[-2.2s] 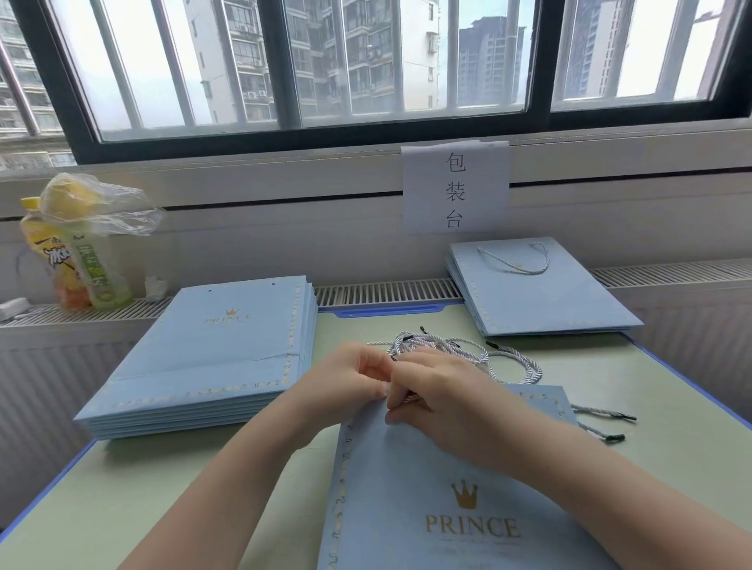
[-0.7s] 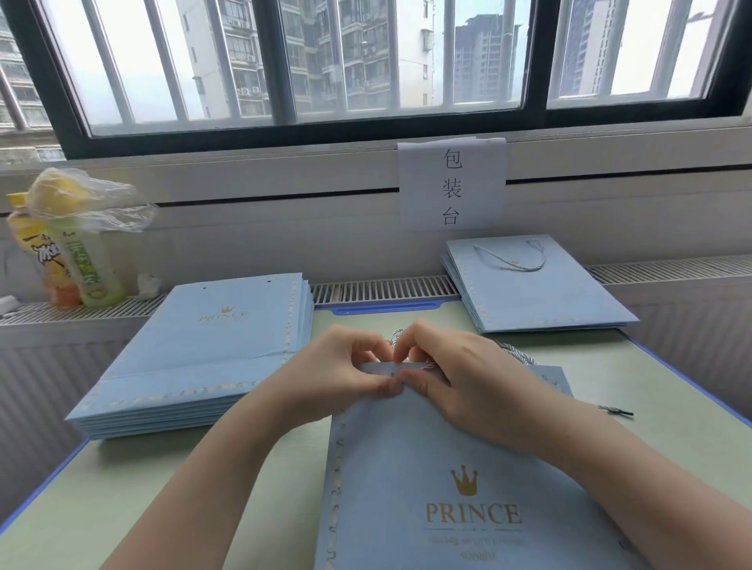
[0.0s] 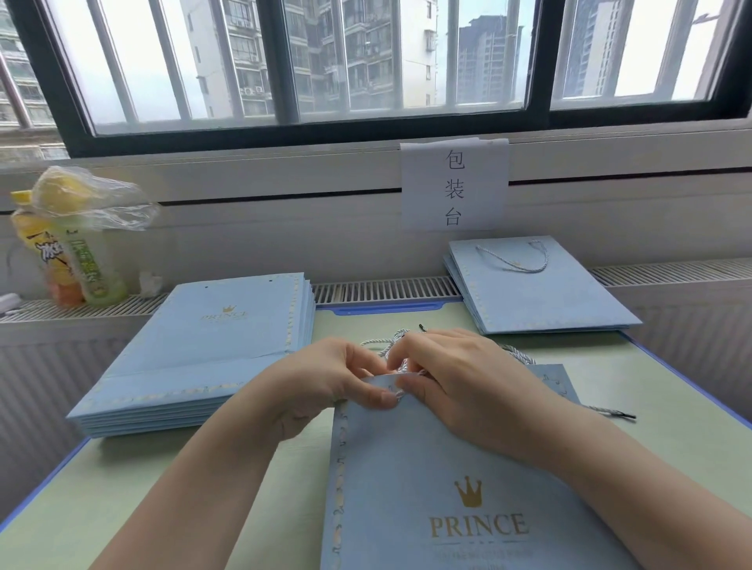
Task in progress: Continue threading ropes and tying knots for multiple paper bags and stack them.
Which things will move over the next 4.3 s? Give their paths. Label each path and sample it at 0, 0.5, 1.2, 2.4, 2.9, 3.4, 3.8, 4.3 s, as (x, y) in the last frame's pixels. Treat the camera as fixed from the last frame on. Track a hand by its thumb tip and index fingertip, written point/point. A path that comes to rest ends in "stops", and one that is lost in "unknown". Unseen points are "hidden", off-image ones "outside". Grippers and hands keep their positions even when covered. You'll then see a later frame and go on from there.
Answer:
light blue PRINCE paper bag: (474, 505) (464, 501) (455, 498) (426, 488) (428, 514) (430, 532) (419, 511) (414, 507)
twisted silver rope handle: (402, 374) (396, 389) (412, 363) (441, 319) (451, 421) (428, 460) (417, 432) (402, 451)
left hand: (401, 406)/(404, 396) (388, 375)/(395, 390) (405, 353)/(402, 364) (356, 343)/(355, 349) (427, 380)/(409, 386) (439, 412)/(413, 422) (408, 376)/(385, 383) (393, 369)/(381, 378)
right hand: (392, 378)/(393, 366) (395, 380)/(389, 366) (395, 368)/(408, 363) (530, 262)/(529, 242) (465, 302)/(443, 312) (398, 349)/(405, 349) (421, 336)/(396, 332) (396, 373)/(396, 374)

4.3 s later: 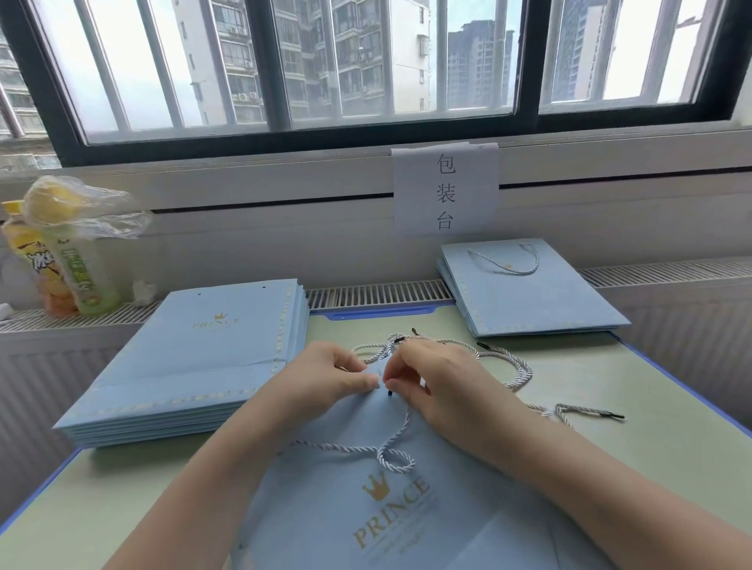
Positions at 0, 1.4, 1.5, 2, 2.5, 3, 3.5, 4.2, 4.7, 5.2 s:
twisted silver rope handle: (394, 456) (392, 471) (391, 471) (393, 468) (391, 466) (390, 464) (386, 478) (394, 473) (392, 473) (395, 453)
left hand: (384, 374)/(373, 383) (384, 392)/(381, 398) (382, 389)/(380, 396) (372, 383)/(379, 392) (364, 383)/(381, 391) (363, 382)/(386, 383) (368, 378)/(379, 387) (375, 379)/(378, 387) (377, 381)/(379, 392) (368, 369)/(384, 370)
right hand: (387, 378)/(387, 379) (376, 379)/(385, 382) (374, 378)/(384, 381) (380, 373)/(387, 376) (391, 375)/(391, 380) (379, 374)/(386, 381) (375, 386)/(371, 381) (384, 387)/(384, 387) (380, 388)/(382, 386) (397, 376)/(406, 385)

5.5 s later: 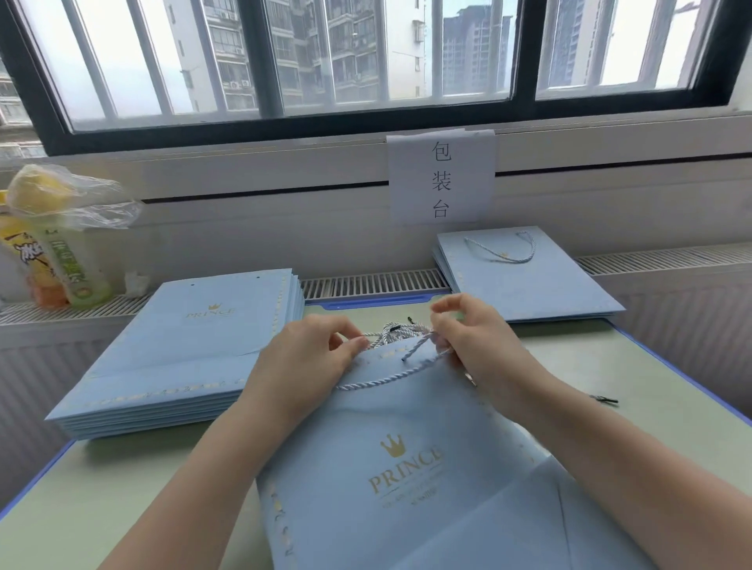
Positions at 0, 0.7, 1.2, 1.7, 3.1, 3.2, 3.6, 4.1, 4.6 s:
light blue PRINCE paper bag: (421, 488) (430, 426) (411, 487) (411, 508) (363, 329) (344, 320) (355, 241) (400, 248) (396, 267)
twisted silver rope handle: (405, 373) (412, 362) (462, 485) (461, 514) (352, 294) (333, 286) (358, 227) hidden hidden
left hand: (367, 334)/(369, 343) (292, 305)/(297, 327) (353, 315)/(360, 334) (388, 336)/(358, 366) (264, 290)/(283, 304) (244, 288)/(264, 299) (278, 253)/(333, 243) (256, 265)/(243, 262) (357, 279)/(387, 288)
right hand: (434, 314)/(427, 313) (424, 322)/(417, 322) (439, 290)/(459, 325) (387, 341)/(442, 371) (365, 423)/(355, 319) (369, 466)/(342, 331) (440, 299)/(416, 267) (477, 281)/(453, 270) (464, 309)/(445, 294)

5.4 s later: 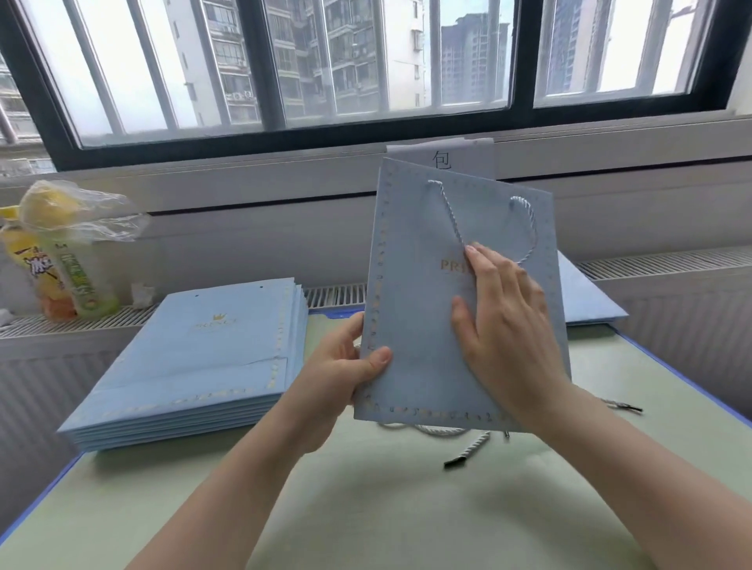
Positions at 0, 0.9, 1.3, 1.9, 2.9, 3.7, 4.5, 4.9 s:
light blue PRINCE paper bag: (464, 300) (387, 259) (437, 248) (527, 277) (521, 276) stops
twisted silver rope handle: hidden hidden hidden hidden (423, 344) (414, 330) (412, 352) (413, 352)
left hand: (399, 351)/(402, 316) (347, 307)/(352, 285) (407, 359)/(411, 325) (411, 378)/(420, 357) (310, 368)/(275, 352) (295, 399)/(288, 345) (287, 385)/(300, 359) (292, 326)/(304, 327)
right hand: (460, 296)/(471, 251) (392, 339)/(384, 364) (458, 303)/(454, 314) (516, 315)/(511, 313) (426, 337)/(419, 337) (422, 311)/(408, 317) (405, 336)/(389, 353) (406, 338)/(390, 355)

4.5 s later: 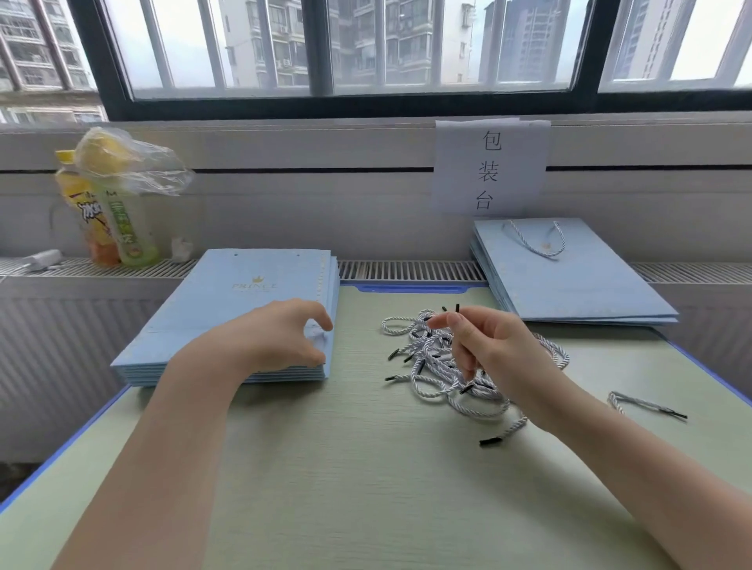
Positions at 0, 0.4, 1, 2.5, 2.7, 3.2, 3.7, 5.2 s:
light blue PRINCE paper bag: (239, 303) (244, 292) (370, 313) (492, 472) (491, 473) (497, 473) (495, 476) (495, 488)
twisted silver rope handle: (452, 329) (453, 329) (491, 345) (570, 389) (569, 385) (574, 371) (566, 366) (575, 378)
left hand: (322, 348)/(336, 325) (334, 290)/(344, 294) (479, 357)/(507, 361) (406, 332)/(427, 329) (412, 330)/(430, 329) (450, 330)/(438, 335) (429, 345)/(426, 350) (415, 367)/(422, 356)
right hand: (447, 313)/(429, 328) (448, 315)/(429, 330) (458, 311)/(486, 342) (429, 327)/(437, 326) (431, 342)/(447, 346) (438, 316)/(451, 325) (431, 342)/(431, 340) (433, 337)/(430, 342)

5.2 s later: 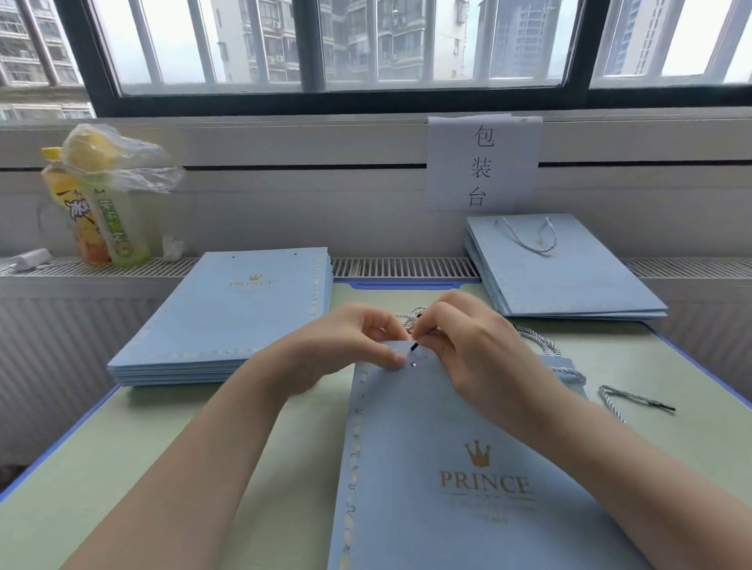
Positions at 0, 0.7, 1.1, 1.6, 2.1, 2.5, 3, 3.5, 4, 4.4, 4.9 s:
light blue PRINCE paper bag: (484, 482) (475, 480) (474, 480) (480, 484) (467, 470) (454, 440) (454, 452) (453, 470) (446, 483) stops
twisted silver rope handle: (564, 373) (542, 370) (557, 382) (565, 383) (415, 340) (458, 281) (450, 301) (439, 374) (403, 365) (367, 361) (364, 370)
left hand: (406, 363)/(414, 352) (402, 353)/(404, 348) (396, 347)/(394, 348) (414, 299)/(404, 361) (414, 316)/(374, 338) (363, 281)/(335, 308) (377, 314)/(340, 330) (413, 350)/(405, 326) (387, 326)/(395, 342) (378, 364)/(406, 362) (381, 351)/(385, 355)
right hand: (424, 334)/(421, 338) (400, 365)/(400, 355) (394, 349)/(400, 331) (399, 349)/(423, 340) (418, 337)/(440, 341) (545, 215)/(544, 233) (567, 248)/(559, 233) (442, 317)/(445, 321) (417, 329)/(416, 333) (405, 338)/(396, 339) (396, 363)/(400, 348)

